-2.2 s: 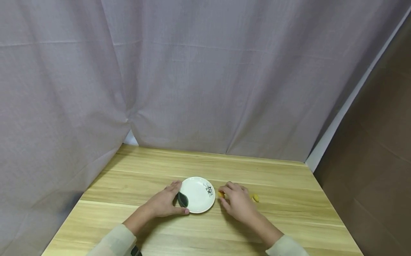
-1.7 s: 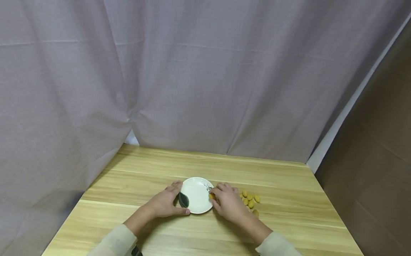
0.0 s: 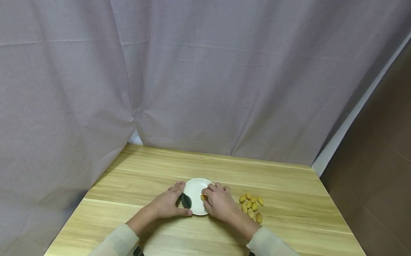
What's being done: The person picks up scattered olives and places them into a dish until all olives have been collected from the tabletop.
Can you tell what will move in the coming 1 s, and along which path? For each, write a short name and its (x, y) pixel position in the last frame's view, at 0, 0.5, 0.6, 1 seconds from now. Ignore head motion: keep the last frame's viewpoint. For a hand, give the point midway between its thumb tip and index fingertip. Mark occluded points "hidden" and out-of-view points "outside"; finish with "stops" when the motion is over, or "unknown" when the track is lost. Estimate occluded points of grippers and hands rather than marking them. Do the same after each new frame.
right hand: (210, 197) (221, 195) (225, 195) (236, 195)

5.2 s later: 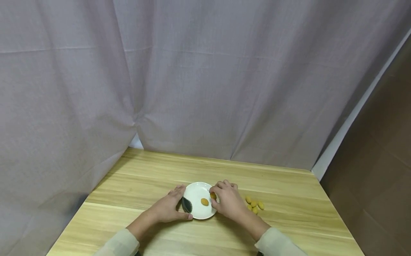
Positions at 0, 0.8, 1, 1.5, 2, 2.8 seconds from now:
right hand: (218, 196) (215, 198) (215, 198) (215, 199) (219, 196) (238, 200)

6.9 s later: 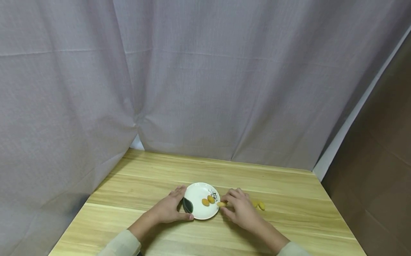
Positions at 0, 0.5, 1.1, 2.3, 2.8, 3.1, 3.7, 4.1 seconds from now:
pale yellow olive: (222, 204) (214, 204) (208, 207) (204, 210) stops
right hand: (227, 204) (220, 204) (214, 207) (211, 208) (212, 208) (217, 204) (232, 201) (241, 202)

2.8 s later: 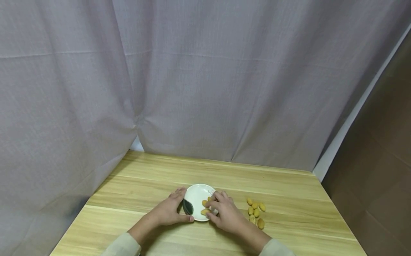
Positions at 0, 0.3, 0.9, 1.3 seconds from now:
right hand: (212, 209) (217, 205) (233, 202) (241, 203)

